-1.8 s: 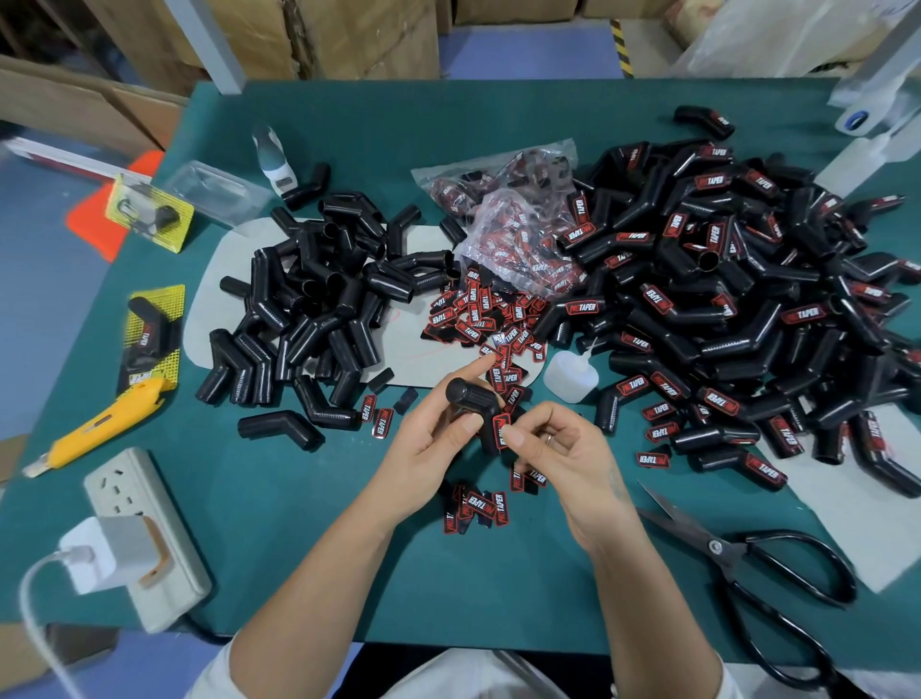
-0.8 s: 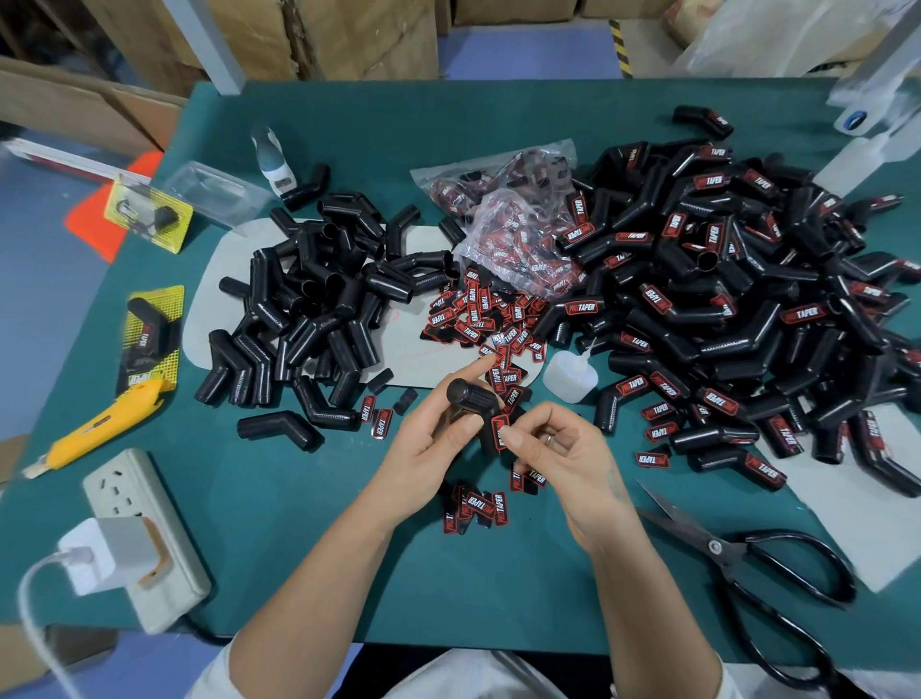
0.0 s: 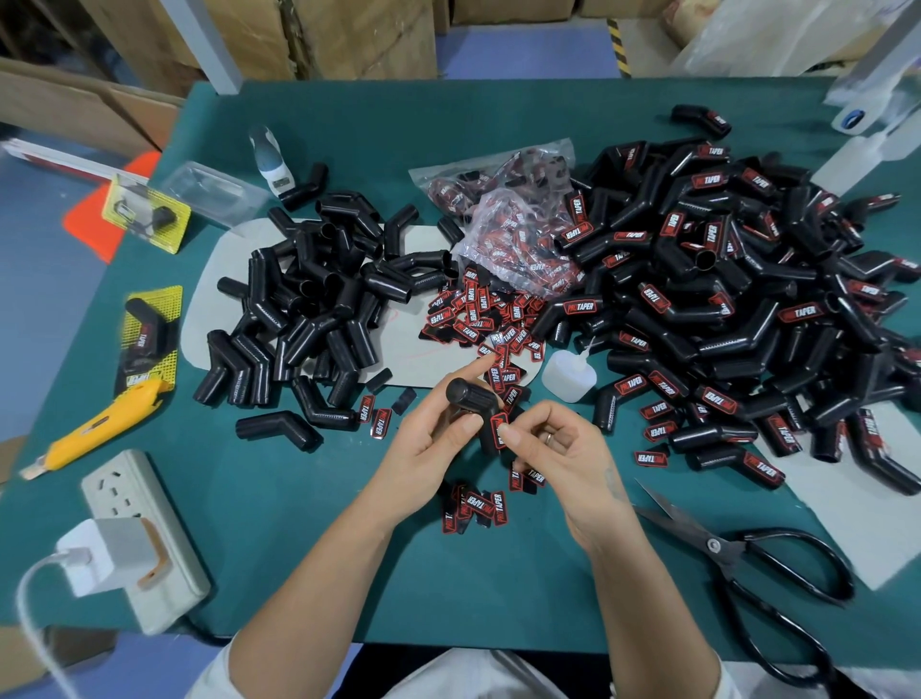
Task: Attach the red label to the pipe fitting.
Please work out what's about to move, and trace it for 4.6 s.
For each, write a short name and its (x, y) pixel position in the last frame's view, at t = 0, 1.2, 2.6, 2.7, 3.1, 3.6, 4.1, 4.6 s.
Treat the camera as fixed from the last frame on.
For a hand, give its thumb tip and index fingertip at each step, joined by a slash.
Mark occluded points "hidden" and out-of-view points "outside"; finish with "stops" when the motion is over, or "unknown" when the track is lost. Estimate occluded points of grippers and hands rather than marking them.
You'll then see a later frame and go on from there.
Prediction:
left hand: (481, 408)/(491, 356) (479, 408)/(489, 355) (489, 412)/(470, 385) (488, 410)/(469, 384) (487, 407)/(468, 382) (489, 411)/(472, 385) stops
right hand: (501, 429)/(509, 441) (502, 429)/(516, 438) (506, 427)/(510, 421) (507, 426)/(510, 422) (500, 429)/(507, 415) (505, 421)/(508, 416) (501, 419)/(503, 406) (503, 418)/(508, 418)

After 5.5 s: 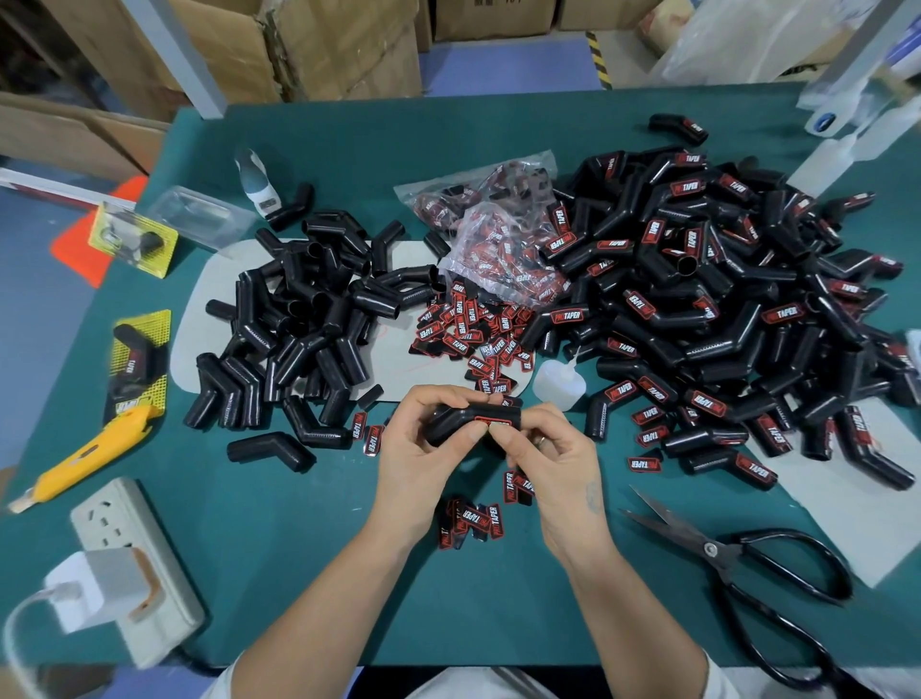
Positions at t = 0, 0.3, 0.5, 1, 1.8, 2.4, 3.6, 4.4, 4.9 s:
black angled pipe fitting with red label: (472, 414) (472, 413) (472, 413) (472, 414) (486, 417) stops
left hand: (482, 420)/(461, 401) (483, 420)/(462, 403) (483, 421)/(462, 403) (483, 421)/(462, 404) (486, 425)/(493, 416) (485, 424)/(494, 410) stops
right hand: (493, 427)/(496, 426) (495, 428)/(503, 436) (494, 429)/(503, 438) (500, 423)/(504, 435) (509, 417)/(502, 433) (516, 413)/(496, 424) (498, 421)/(488, 424) stops

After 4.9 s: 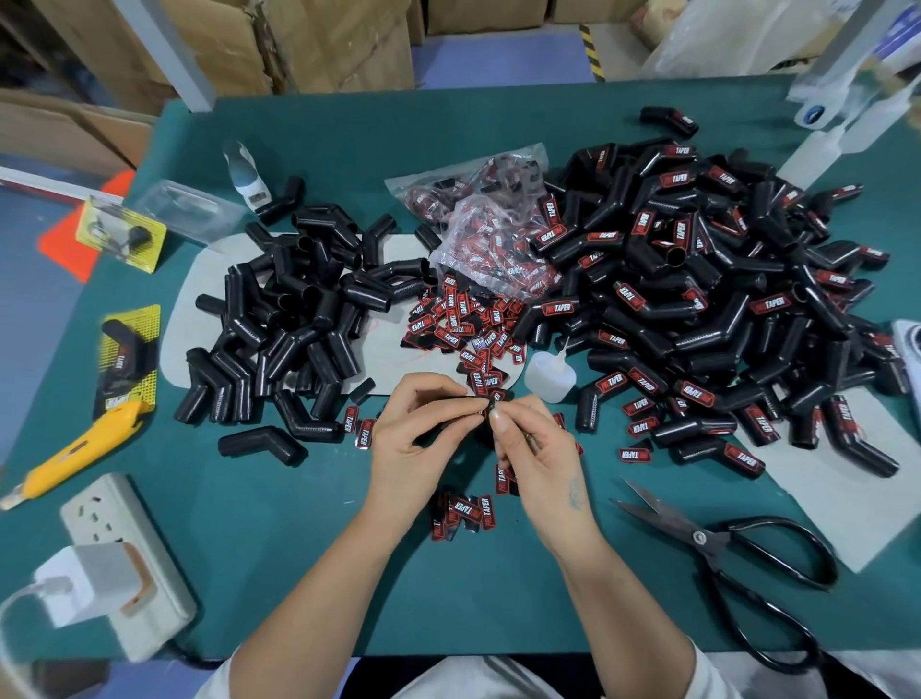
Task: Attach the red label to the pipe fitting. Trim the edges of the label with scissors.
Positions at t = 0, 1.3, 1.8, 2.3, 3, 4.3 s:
black angled pipe fitting with red label: (482, 412) (476, 416) (471, 414) (460, 409) (470, 410) (481, 504)
black-handled scissors: (731, 562) (731, 562) (731, 562) (731, 562) (731, 562) (721, 585)
left hand: (476, 414)/(479, 399) (475, 415)/(479, 399) (474, 415)/(479, 394) (466, 414)/(465, 387) (464, 410)/(481, 385) (501, 466)/(521, 469)
right hand: (494, 409)/(475, 420) (488, 416)/(472, 420) (489, 417)/(474, 419) (498, 411)/(483, 418) (486, 422)/(483, 420) (723, 618)/(720, 545)

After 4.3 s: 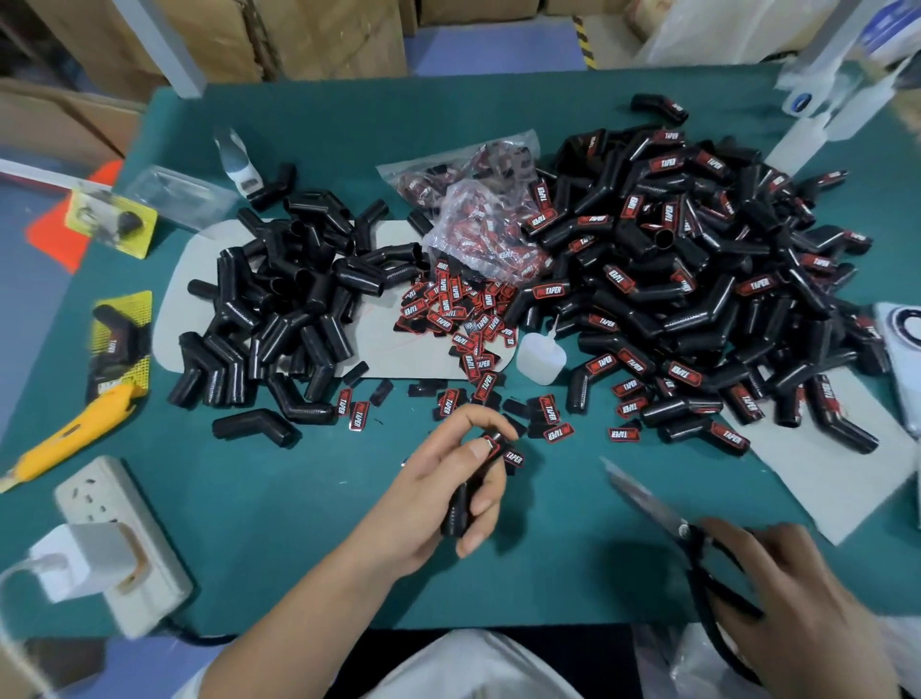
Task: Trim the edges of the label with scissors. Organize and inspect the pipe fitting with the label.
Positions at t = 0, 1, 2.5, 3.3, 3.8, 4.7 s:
black angled pipe fitting with red label: (472, 478) (454, 442) (461, 399) (444, 393) stops
black-handled scissors: (705, 555) (592, 469) (686, 519) (684, 501) stops
left hand: (492, 441)/(512, 445) (474, 401)/(502, 404) (478, 408)/(480, 384) (455, 396)/(454, 368) (458, 394)/(456, 367) (462, 405)/(466, 374)
right hand: (708, 589)/(705, 518) (604, 478)/(603, 429) (695, 596)/(678, 517) (488, 414)/(499, 368) (464, 396)/(473, 348) (472, 403)/(478, 357)

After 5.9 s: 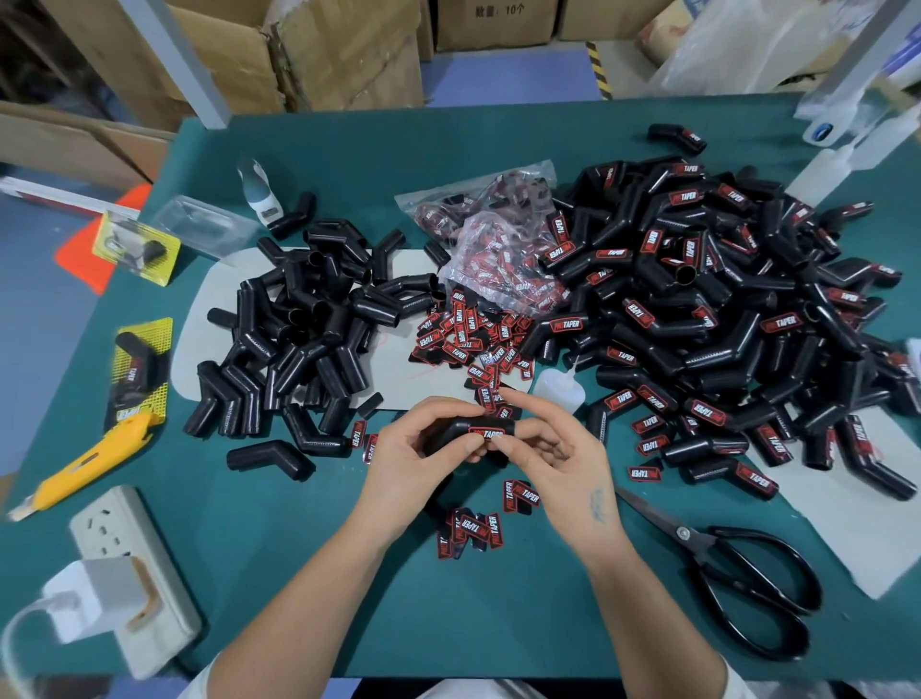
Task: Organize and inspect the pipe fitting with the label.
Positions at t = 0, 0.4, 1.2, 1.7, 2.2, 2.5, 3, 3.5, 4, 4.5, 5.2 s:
right hand: (492, 436)/(499, 392) (492, 441)/(500, 401) (491, 447)/(501, 422) (492, 446)/(501, 421) (493, 442)/(497, 419) (497, 439)/(496, 416) (497, 439)/(492, 413) (499, 441)/(491, 417) (501, 437)/(493, 415) stops

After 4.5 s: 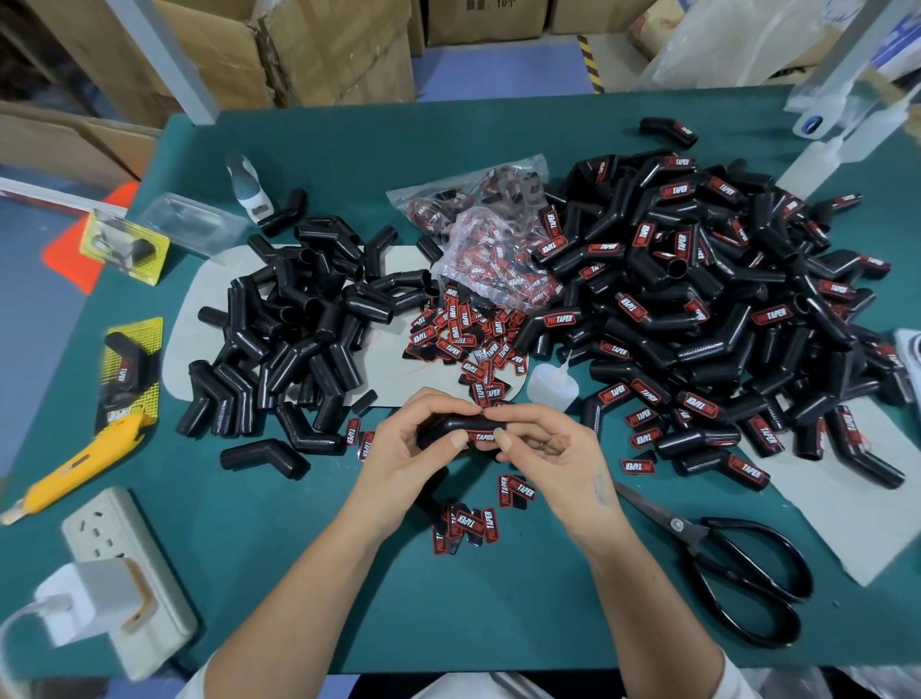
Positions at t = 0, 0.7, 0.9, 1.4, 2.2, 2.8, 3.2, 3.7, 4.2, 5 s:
black angled pipe fitting with red label: (462, 428) (463, 426) (462, 424) (471, 424) (468, 425) (468, 433) (472, 436) (479, 442) (479, 442) (477, 433)
left hand: (463, 428)/(474, 406) (469, 430)/(480, 406) (468, 427)/(478, 399) (479, 434)/(483, 403) (476, 429)/(479, 409) (477, 436)/(478, 414) (473, 437)/(475, 416) (470, 436)/(474, 425) (470, 436)/(474, 422) (487, 443)/(483, 415)
right hand: (496, 431)/(488, 409) (500, 429)/(490, 406) (489, 436)/(487, 401) (484, 433)/(493, 389) (491, 432)/(496, 388) (492, 446)/(503, 397) (494, 445)/(506, 399) (496, 450)/(509, 403) (495, 452)/(510, 403) (488, 440)/(504, 388)

